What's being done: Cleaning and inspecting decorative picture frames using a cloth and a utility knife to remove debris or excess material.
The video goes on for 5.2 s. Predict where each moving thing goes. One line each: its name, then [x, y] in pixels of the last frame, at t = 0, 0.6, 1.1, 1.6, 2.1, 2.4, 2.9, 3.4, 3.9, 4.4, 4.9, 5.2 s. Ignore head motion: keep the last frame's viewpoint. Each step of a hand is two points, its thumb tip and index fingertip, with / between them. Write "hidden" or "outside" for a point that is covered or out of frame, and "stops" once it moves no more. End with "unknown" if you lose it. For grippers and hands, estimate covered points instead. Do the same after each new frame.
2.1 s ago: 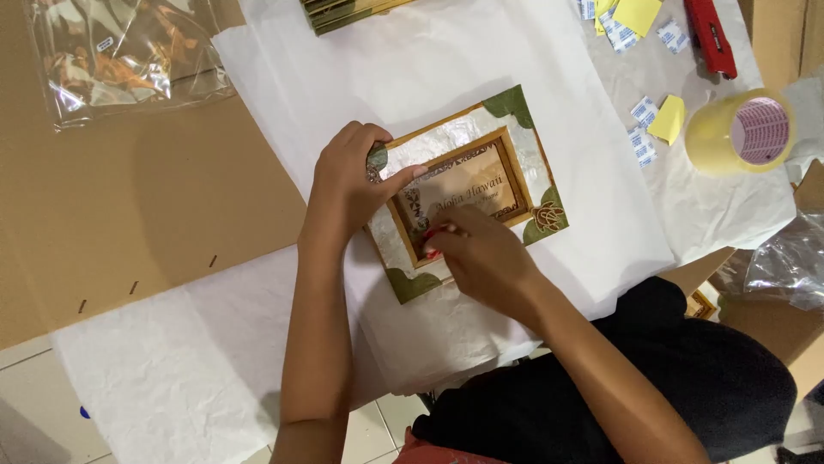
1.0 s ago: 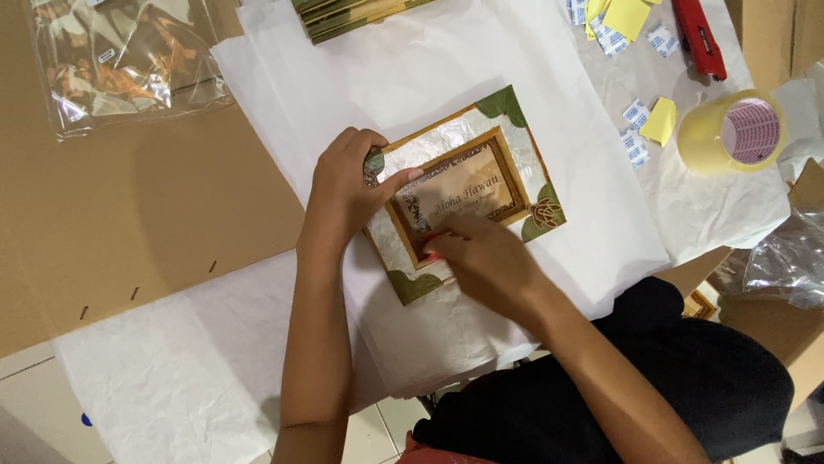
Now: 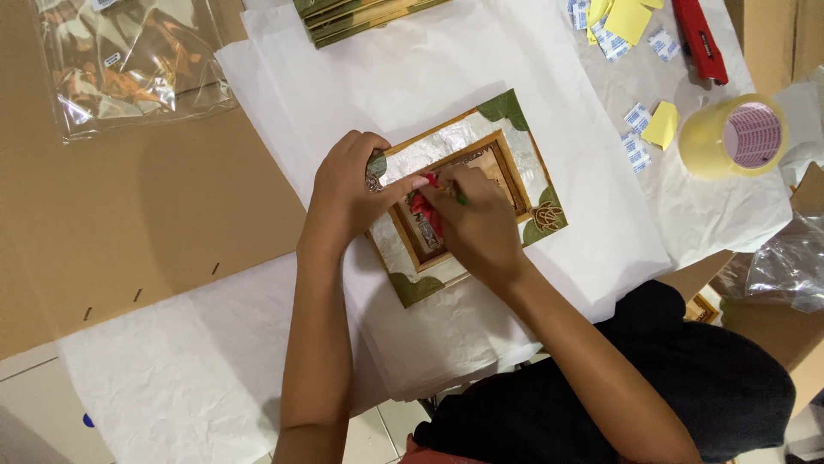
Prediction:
red floral cloth: [427, 206] [409, 195] [437, 180] [485, 164] [437, 172] [456, 163] [492, 188] [424, 233] [500, 195] [418, 226] [499, 197] [467, 208]
right hand: [432, 196]/[421, 189] [412, 221]/[400, 200] [436, 197]/[428, 183] [491, 187]/[482, 159] [433, 207]/[419, 185] [456, 200]/[441, 181] [506, 204]/[488, 197] [433, 238]/[421, 233] [511, 198]/[498, 193] [430, 247]/[416, 238] [510, 197]/[495, 196] [473, 218]/[462, 210]

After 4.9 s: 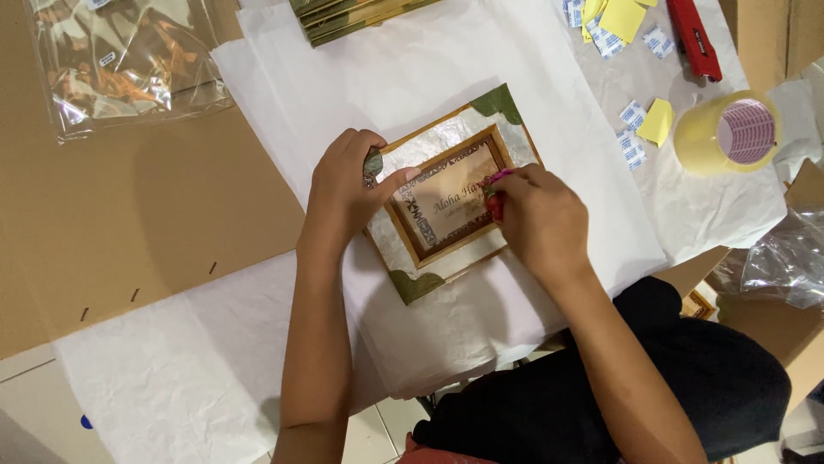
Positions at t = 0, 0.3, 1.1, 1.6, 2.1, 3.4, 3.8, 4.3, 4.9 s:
red floral cloth: [497, 193] [466, 204] [478, 170] [416, 193] [483, 167] [417, 190] [422, 223] [416, 252] [464, 238]
left hand: [417, 172]/[386, 154] [416, 173]/[385, 155] [415, 171]/[382, 153] [416, 170]/[383, 151] [414, 171]/[385, 153] [413, 157]/[386, 153] [400, 161]/[382, 152] [402, 160]/[382, 151] [356, 130]/[382, 147]
right hand: [508, 193]/[494, 192] [472, 214]/[461, 207] [478, 181]/[474, 171] [434, 231]/[407, 201] [439, 209]/[460, 160] [386, 266]/[390, 203] [443, 261]/[419, 245] [427, 275]/[423, 278] [474, 258]/[467, 258]

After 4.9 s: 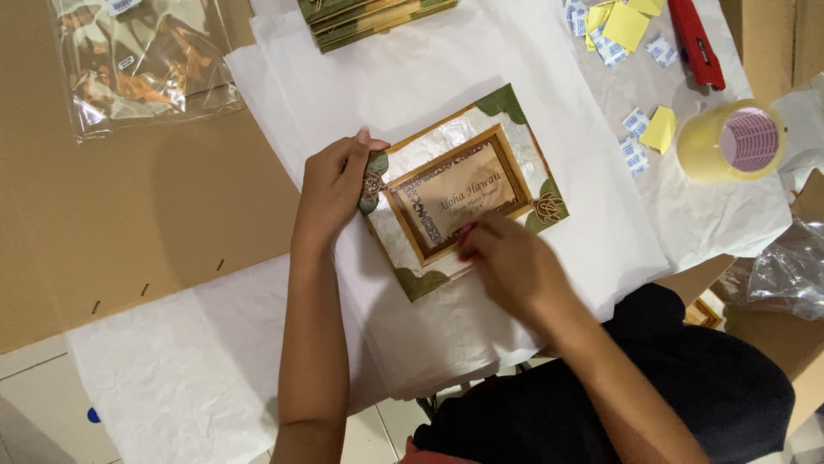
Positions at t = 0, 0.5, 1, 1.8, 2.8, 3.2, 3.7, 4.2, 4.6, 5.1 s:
picture frame with green corners: [461, 193] [459, 195] [457, 196] [450, 203] [459, 223] [455, 233] [429, 253] stops
red floral cloth: [467, 240] [405, 253] [490, 231] [534, 171] [549, 238] [491, 335] [481, 356] [442, 276] [469, 232] [415, 321]
left hand: [363, 132]/[388, 149] [361, 135]/[382, 146] [382, 160]/[380, 144] [380, 164]/[374, 147] [355, 145]/[352, 129] [335, 190]/[415, 136] [364, 170]/[422, 138] [367, 169]/[428, 139] stops
right hand: [477, 260]/[470, 260] [406, 282]/[397, 277] [497, 260]/[485, 249] [530, 178]/[533, 162] [543, 208]/[540, 212] [477, 326]/[503, 312] [477, 352]/[471, 346] [449, 317]/[438, 275] [465, 272]/[464, 224] [427, 383]/[402, 328]

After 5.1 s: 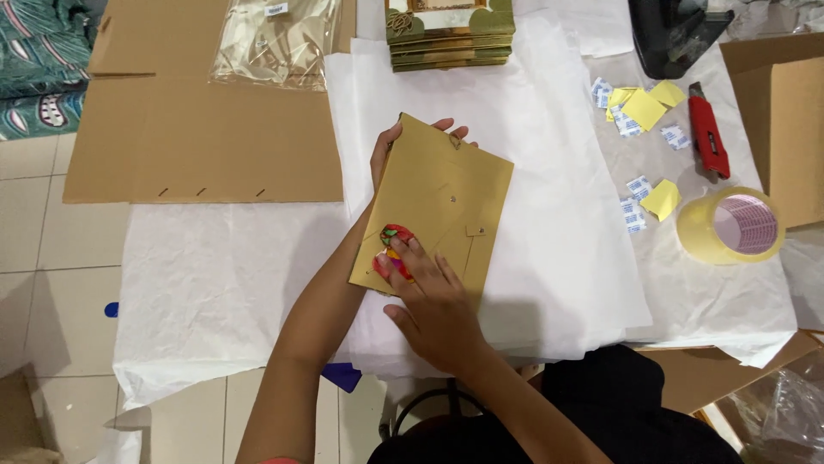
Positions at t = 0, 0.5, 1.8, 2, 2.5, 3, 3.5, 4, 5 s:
red floral cloth: [394, 253] [446, 199] [419, 211] [375, 245] [413, 225] [444, 205] [397, 253] [453, 212] [423, 249]
right hand: [386, 307]/[382, 259] [433, 236]/[442, 204] [400, 262]/[413, 214] [362, 304]/[366, 249] [400, 276]/[407, 230] [420, 251]/[439, 210] [383, 312]/[382, 261] [431, 255]/[447, 214] [396, 307]/[408, 254]

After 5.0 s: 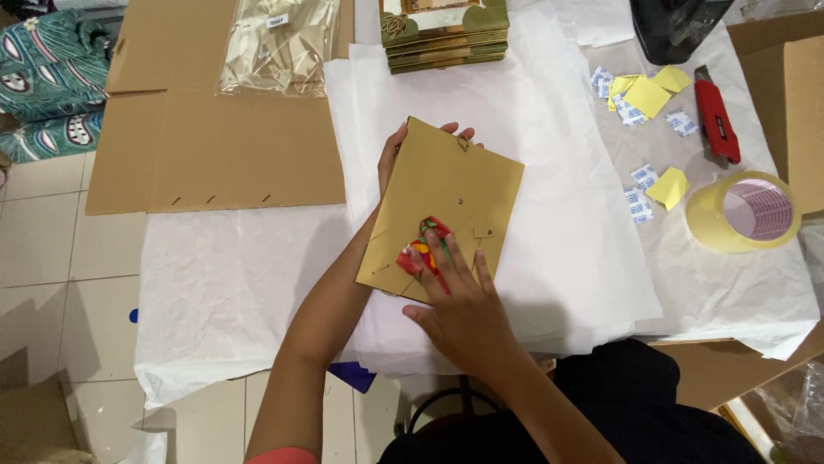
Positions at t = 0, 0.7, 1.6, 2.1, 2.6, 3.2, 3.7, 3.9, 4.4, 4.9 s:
red floral cloth: [425, 250] [457, 229] [415, 261] [461, 221] [429, 259] [455, 242] [439, 260] [429, 270] [474, 236] [457, 234]
right hand: [399, 308]/[410, 255] [423, 282]/[441, 232] [398, 326]/[403, 267] [436, 265]/[451, 223] [389, 331]/[411, 264] [419, 297]/[441, 240] [398, 328]/[420, 260] [389, 345]/[413, 275] [431, 279]/[471, 226] [417, 276]/[444, 223]

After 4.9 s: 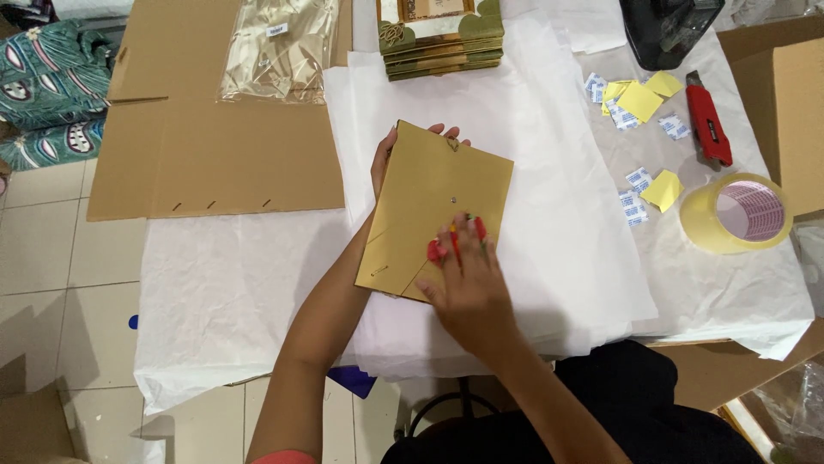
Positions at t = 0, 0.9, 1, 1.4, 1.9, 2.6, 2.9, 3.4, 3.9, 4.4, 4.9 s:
picture frame with green corners: [433, 218] [441, 223] [440, 226] [436, 244] [430, 252] [431, 251] [429, 259] [424, 260] [242, 208] [234, 179] [273, 191]
red floral cloth: [455, 240] [491, 192] [494, 191] [430, 210] [456, 202] [413, 223] [456, 197] [514, 188] [467, 183] [462, 179] [459, 178]
left hand: [396, 130]/[446, 122] [402, 133]/[454, 127] [405, 132]/[457, 128] [430, 145]/[479, 153] [447, 158]/[497, 176] [433, 148]/[491, 174] [451, 145]/[491, 174] [369, 121]/[400, 138] [192, 94]/[235, 95] [228, 86]/[236, 101] [322, 121]/[305, 110]
right hand: [415, 282]/[441, 229] [465, 208]/[490, 177] [465, 209]/[492, 176] [404, 257]/[414, 199] [432, 230]/[443, 183] [394, 262]/[393, 211] [432, 226]/[441, 176] [555, 191]/[551, 171] [520, 202]/[516, 181] [514, 201]/[509, 179] [511, 202]/[504, 181]

